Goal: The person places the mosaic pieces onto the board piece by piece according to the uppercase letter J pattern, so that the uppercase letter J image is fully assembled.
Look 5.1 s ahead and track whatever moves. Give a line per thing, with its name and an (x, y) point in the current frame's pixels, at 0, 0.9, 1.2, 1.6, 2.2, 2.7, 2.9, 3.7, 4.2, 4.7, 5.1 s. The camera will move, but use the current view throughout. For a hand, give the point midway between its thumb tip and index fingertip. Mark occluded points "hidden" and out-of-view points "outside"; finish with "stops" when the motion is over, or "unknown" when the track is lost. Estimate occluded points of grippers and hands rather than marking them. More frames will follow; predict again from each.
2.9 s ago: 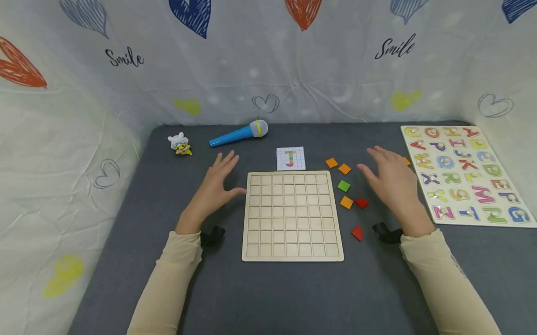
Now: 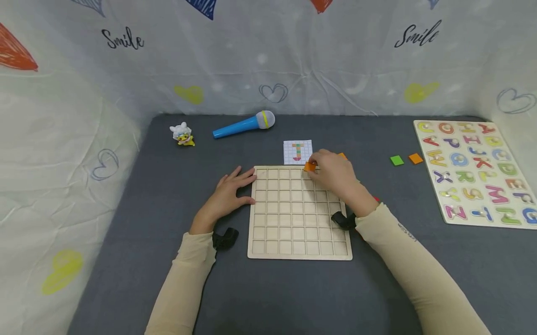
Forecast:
orange square tile: (310, 167) (286, 182) stops
orange square tile: (342, 155) (342, 155) (342, 155) (342, 155) (342, 155) (342, 155) (339, 157) (341, 157) (328, 162) (314, 179) (309, 183)
right hand: (307, 169) (282, 184) (282, 184) (283, 182) (313, 163) (337, 155) (338, 155) (337, 157) (323, 165) (309, 181) (304, 185)

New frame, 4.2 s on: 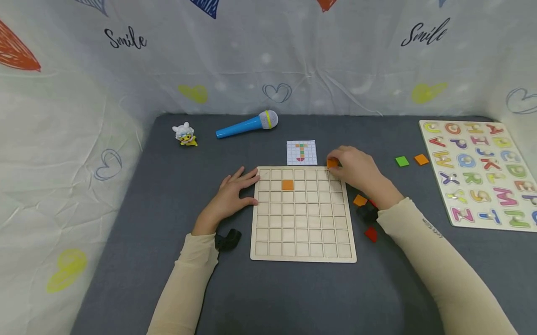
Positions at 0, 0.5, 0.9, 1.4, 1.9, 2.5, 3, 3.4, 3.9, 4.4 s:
orange square tile: (332, 163) (318, 180) (312, 184) stops
green square tile: (358, 183) (358, 183) (358, 183) (358, 183) (358, 183) (358, 183) (357, 182) (358, 182) (348, 180) (327, 177)
right hand: (327, 166) (312, 182) (308, 186) (306, 186) (312, 184) (348, 180) (355, 183) (355, 185) (345, 182) (325, 181)

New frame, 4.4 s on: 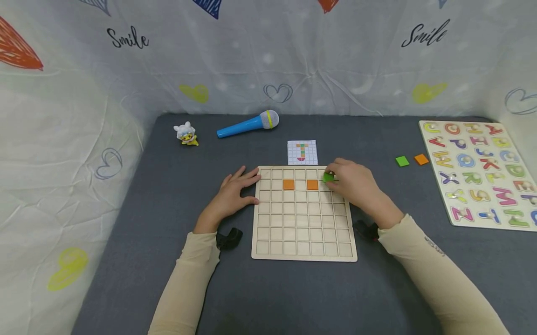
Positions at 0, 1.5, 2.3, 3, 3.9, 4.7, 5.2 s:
green square tile: (328, 177) (300, 185) stops
orange square tile: (361, 200) (361, 200) (361, 200) (361, 200) (348, 193) (306, 193) (302, 195)
right hand: (325, 181) (299, 183) (356, 189) (357, 200) (345, 195) (304, 195) (300, 196)

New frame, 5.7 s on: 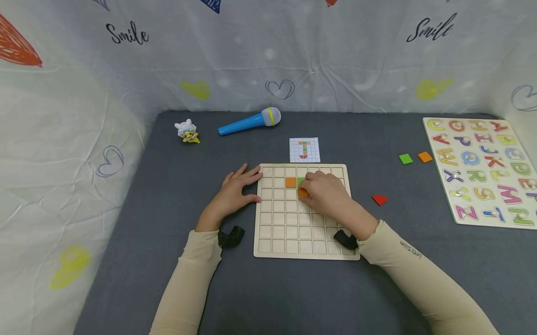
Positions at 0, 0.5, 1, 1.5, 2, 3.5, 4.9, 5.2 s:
green square tile: (405, 158) (405, 158) (405, 158) (405, 158) (405, 158) (394, 156) (308, 203) (307, 205)
right hand: (301, 195) (314, 190) (347, 189) (373, 193) (391, 183) (392, 157) (306, 205) (304, 208)

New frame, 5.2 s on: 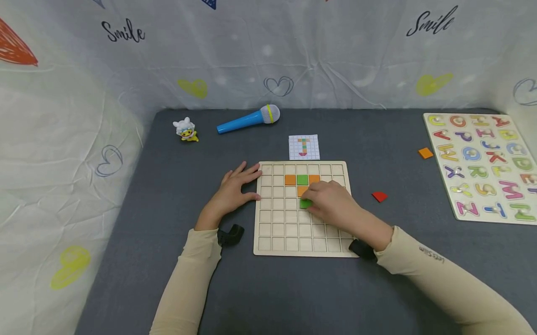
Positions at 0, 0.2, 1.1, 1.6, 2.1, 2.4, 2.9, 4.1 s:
orange square tile: (425, 153) (425, 153) (425, 153) (425, 153) (424, 153) (423, 152) (423, 150) (343, 176)
right hand: (304, 205) (303, 207) (309, 201) (371, 162) (418, 146) (424, 149) (421, 153) (341, 178)

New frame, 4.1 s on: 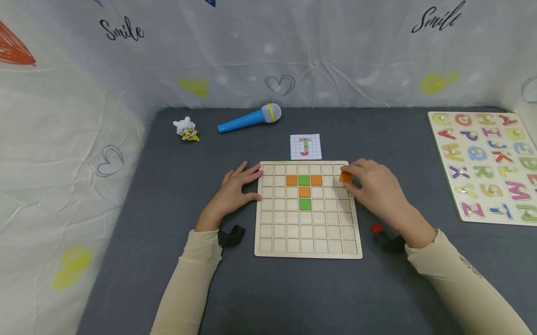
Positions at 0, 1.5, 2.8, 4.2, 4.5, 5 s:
orange square tile: (346, 177) (304, 217) stops
red wedge tile: (377, 228) (377, 228) (377, 228) (374, 228) (367, 225) (335, 224)
right hand: (343, 178) (301, 220) (368, 208) (369, 233) (361, 229) (330, 227)

